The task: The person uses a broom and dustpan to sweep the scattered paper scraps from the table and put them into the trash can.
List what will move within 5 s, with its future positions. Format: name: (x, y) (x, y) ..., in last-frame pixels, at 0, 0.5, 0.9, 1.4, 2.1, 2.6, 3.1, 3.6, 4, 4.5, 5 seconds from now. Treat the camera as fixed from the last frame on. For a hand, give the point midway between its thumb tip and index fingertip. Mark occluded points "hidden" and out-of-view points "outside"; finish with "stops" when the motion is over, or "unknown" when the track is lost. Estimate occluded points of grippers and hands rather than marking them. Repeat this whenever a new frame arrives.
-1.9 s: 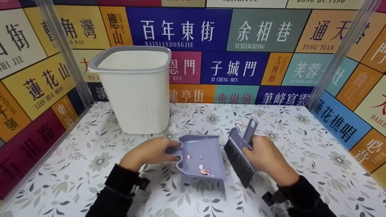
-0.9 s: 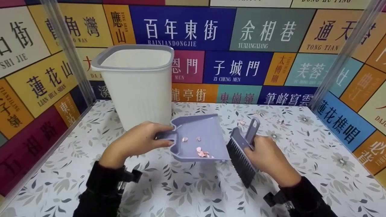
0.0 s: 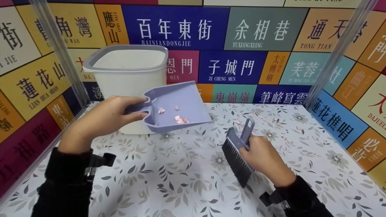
purple dustpan: (176, 107) (158, 75) (142, 58) (127, 54) (112, 51) (105, 47) (108, 41) (113, 36) (123, 37) (123, 37) (117, 35)
bunch of pink paper scraps: (180, 119) (164, 87) (150, 66) (129, 56) (122, 57) (118, 58) (121, 62) (121, 60) (129, 65) hidden hidden
left hand: (151, 106) (134, 75) (122, 59) (106, 56) (98, 58) (91, 52) (90, 46) (91, 34) (104, 32) (101, 31) (97, 32)

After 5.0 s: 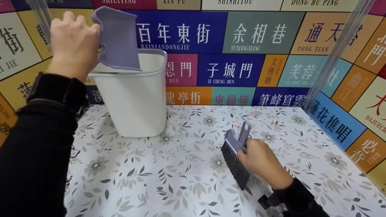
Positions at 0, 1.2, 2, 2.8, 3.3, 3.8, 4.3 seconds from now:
purple dustpan: (117, 39) (126, 47) (155, 69) (172, 93) (188, 117) (196, 137) (201, 156)
left hand: (97, 37) (104, 54) (131, 75) (150, 95) (168, 118) (179, 134) (185, 150)

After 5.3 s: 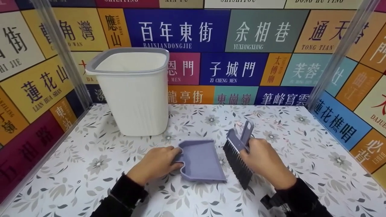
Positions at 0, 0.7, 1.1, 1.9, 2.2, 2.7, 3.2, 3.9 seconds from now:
purple hand brush with black bristles: (239, 154) (237, 152) (265, 129) (309, 118) (314, 119) (307, 124) (302, 129) (295, 133)
right hand: (247, 149) (245, 146) (274, 128) (318, 121) (324, 123) (317, 127) (314, 133) (306, 134)

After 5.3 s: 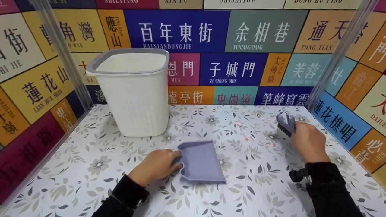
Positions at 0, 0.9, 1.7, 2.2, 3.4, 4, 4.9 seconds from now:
purple hand brush with black bristles: (287, 125) (271, 128) (264, 133) (269, 130) (257, 134) (252, 137) (262, 139)
bunch of pink paper scraps: hidden hidden (261, 144) (260, 146) (255, 145) (246, 146) (243, 152)
right hand: (297, 129) (281, 131) (277, 133) (280, 128) (268, 135) (264, 137) (267, 133)

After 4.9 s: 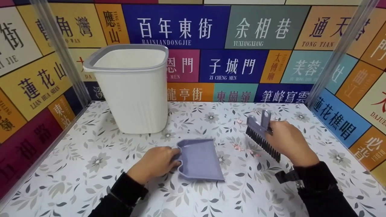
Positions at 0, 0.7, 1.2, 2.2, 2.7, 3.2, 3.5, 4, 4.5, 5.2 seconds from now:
purple hand brush with black bristles: (262, 136) (255, 138) (247, 138) (238, 141) (236, 144) (242, 148) (244, 150) (249, 145) (253, 143) (240, 149)
bunch of pink paper scraps: (243, 149) (243, 149) (241, 150) (233, 159) (233, 159) (234, 159) (234, 160) (235, 164) stops
right hand: (267, 130) (262, 137) (255, 137) (250, 141) (248, 142) (253, 146) (259, 148) (259, 142) (259, 139) (246, 147)

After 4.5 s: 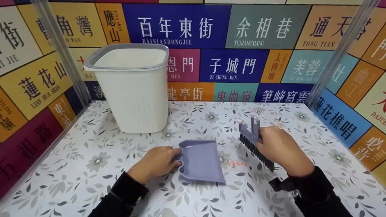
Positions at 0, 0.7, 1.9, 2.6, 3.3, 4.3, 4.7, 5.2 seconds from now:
purple hand brush with black bristles: (253, 142) (240, 148) (242, 147) (230, 154) (227, 149) (237, 152) (228, 154) (219, 153)
bunch of pink paper scraps: (235, 163) (235, 163) (225, 164) (225, 165) (216, 166) (214, 166) (214, 166) (208, 171)
right hand: (260, 139) (246, 147) (248, 144) (236, 151) (234, 142) (240, 146) (233, 149) (229, 145)

